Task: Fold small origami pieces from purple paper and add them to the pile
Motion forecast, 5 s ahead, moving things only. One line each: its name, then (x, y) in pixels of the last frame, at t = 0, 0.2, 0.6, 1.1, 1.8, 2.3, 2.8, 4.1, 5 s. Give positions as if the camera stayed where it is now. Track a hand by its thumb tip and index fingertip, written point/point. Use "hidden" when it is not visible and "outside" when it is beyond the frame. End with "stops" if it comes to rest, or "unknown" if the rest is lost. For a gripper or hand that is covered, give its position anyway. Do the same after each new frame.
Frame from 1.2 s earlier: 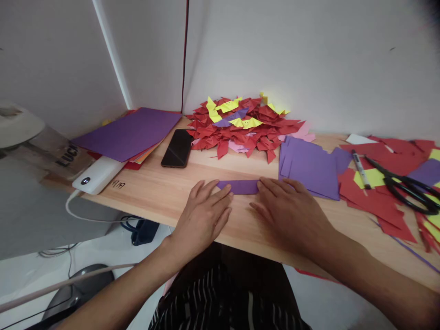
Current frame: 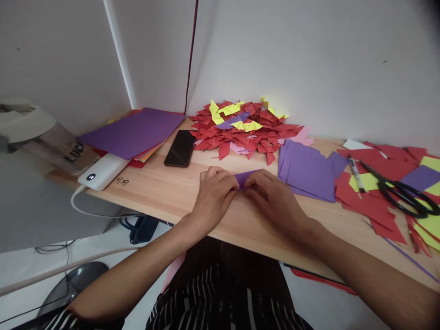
folded purple paper piece: (242, 179) (242, 179) (239, 182) (238, 183) (236, 183) (234, 184) (236, 183) (236, 183) (239, 180)
left hand: (236, 189)/(238, 191) (237, 190)/(237, 195) (237, 195)/(238, 198) (238, 196)/(236, 200) (236, 204)/(239, 202) (237, 205)/(240, 200) (237, 207)/(239, 203) (234, 209)/(239, 202) (237, 195)/(235, 197)
right hand: (250, 189)/(248, 190) (247, 192)/(244, 194) (245, 191)/(245, 197) (245, 190)/(248, 197) (244, 191)/(248, 197) (249, 189)/(242, 190) (251, 207)/(243, 197) (259, 206)/(244, 199) (247, 192)/(244, 191)

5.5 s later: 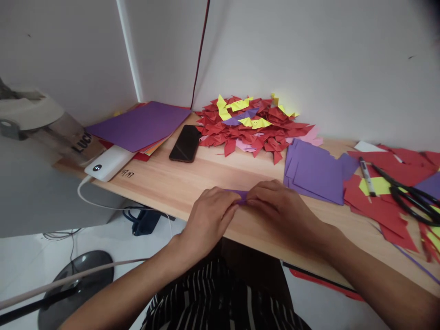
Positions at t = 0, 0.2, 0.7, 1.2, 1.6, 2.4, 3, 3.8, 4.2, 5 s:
folded purple paper piece: (241, 196) (240, 195) (237, 193) (235, 193) (236, 192) (235, 193) (232, 193) (238, 193) (243, 192) (252, 172)
left hand: (237, 205)/(242, 202) (234, 208)/(238, 202) (233, 207)/(240, 201) (231, 209)/(238, 202) (228, 208)/(238, 198) (230, 212)/(238, 201) (227, 214)/(238, 201) (224, 213)/(236, 202) (235, 202)/(238, 194) (245, 177)/(246, 178)
right hand: (250, 199)/(248, 206) (251, 197)/(251, 206) (248, 188)/(253, 197) (243, 184)/(247, 192) (242, 184)/(247, 191) (243, 185)/(247, 188) (242, 193)/(232, 182) (242, 214)/(249, 189) (253, 204)/(251, 187) (259, 175)/(257, 178)

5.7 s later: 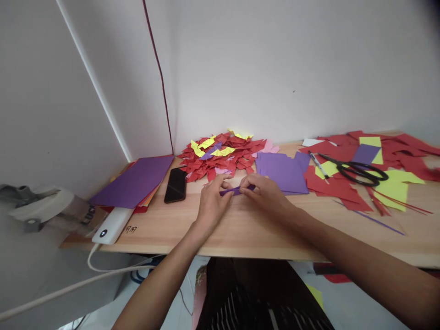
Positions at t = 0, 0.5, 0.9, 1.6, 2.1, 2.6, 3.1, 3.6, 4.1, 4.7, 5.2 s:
folded purple paper piece: (236, 191) (238, 192) (238, 195) (241, 179) (245, 182) (244, 179) (244, 181) (239, 187) (239, 188) (237, 185) (233, 183)
left hand: (230, 193)/(232, 177) (235, 192)/(239, 192) (235, 193)/(237, 196) (233, 184)/(232, 188) (239, 186)/(239, 190) (237, 184)/(237, 190) (236, 185)/(236, 192) (241, 188)/(238, 194) (241, 187)/(232, 197) (237, 185)/(232, 196) (235, 183)/(232, 190)
right hand: (242, 188)/(243, 192) (242, 189)/(245, 191) (241, 191)/(242, 197) (252, 169)/(252, 167) (236, 185)/(245, 197) (243, 179)/(255, 188) (245, 176)/(252, 184) (243, 177)/(252, 188) (242, 183)/(249, 190) (238, 190)/(246, 195) (238, 197)/(245, 200)

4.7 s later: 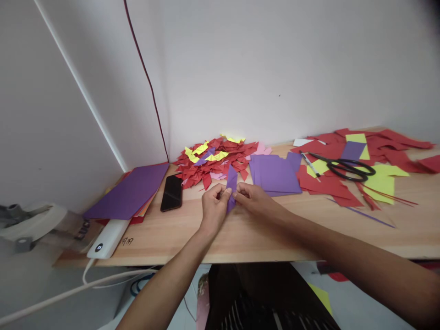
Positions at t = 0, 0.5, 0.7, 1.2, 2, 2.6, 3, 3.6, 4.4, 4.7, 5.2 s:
folded purple paper piece: (231, 189) (227, 188) (230, 189) (240, 183) (231, 178) (235, 179) (235, 178) (233, 177) (231, 179) (231, 179) (227, 181)
left hand: (231, 189)/(227, 201) (229, 187)/(228, 195) (233, 189)/(228, 197) (239, 193)/(235, 193) (225, 184)/(213, 170) (230, 188)/(222, 181) (229, 188)/(220, 183) (226, 186)/(219, 183) (227, 188)/(225, 187) (227, 188)/(223, 188) (220, 188)/(220, 190)
right hand: (233, 194)/(241, 199) (233, 201)/(240, 204) (232, 197)/(241, 201) (241, 180)/(245, 186) (239, 182)/(238, 184) (240, 182)/(239, 186) (242, 182)/(237, 181) (258, 165)/(254, 160) (246, 179)/(243, 177) (246, 179)/(245, 182) (241, 182)/(242, 188)

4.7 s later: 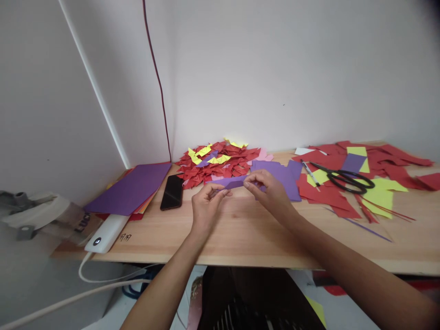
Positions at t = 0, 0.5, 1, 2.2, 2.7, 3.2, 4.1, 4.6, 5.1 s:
folded purple paper piece: (232, 182) (228, 184) (228, 182) (234, 191) (233, 190) (233, 191) (235, 194) (233, 199) (225, 199)
left hand: (227, 191)/(224, 190) (221, 190)/(221, 192) (222, 196)/(225, 194) (230, 198)/(226, 199) (233, 195)/(228, 182) (235, 195)/(232, 196) (230, 189)/(227, 195) (236, 197)/(235, 194) (231, 195)/(228, 193)
right hand: (247, 183)/(246, 187) (242, 186)/(242, 192) (243, 187)/(237, 185) (240, 190)/(243, 191) (240, 190)/(243, 189) (239, 189)/(235, 186) (240, 190)/(245, 199) (237, 193)/(242, 202) (239, 191)/(234, 190)

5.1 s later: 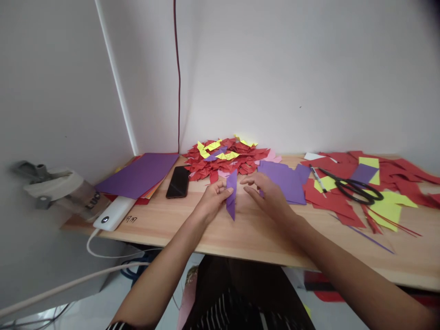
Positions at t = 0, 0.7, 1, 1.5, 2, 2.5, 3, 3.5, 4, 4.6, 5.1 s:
folded purple paper piece: (232, 193) (229, 200) (232, 196) (238, 198) stops
left hand: (238, 190)/(234, 188) (238, 193)/(241, 198) (218, 173)/(230, 184) (235, 196)/(237, 199) (234, 202)/(235, 205) (233, 200)/(232, 203) stops
right hand: (246, 187)/(241, 185) (240, 192)/(238, 196) (244, 192)/(244, 196) (245, 193)/(244, 198) (242, 200)/(243, 204) (241, 199)/(244, 203) (244, 200)/(241, 200) (245, 201)/(240, 198) stops

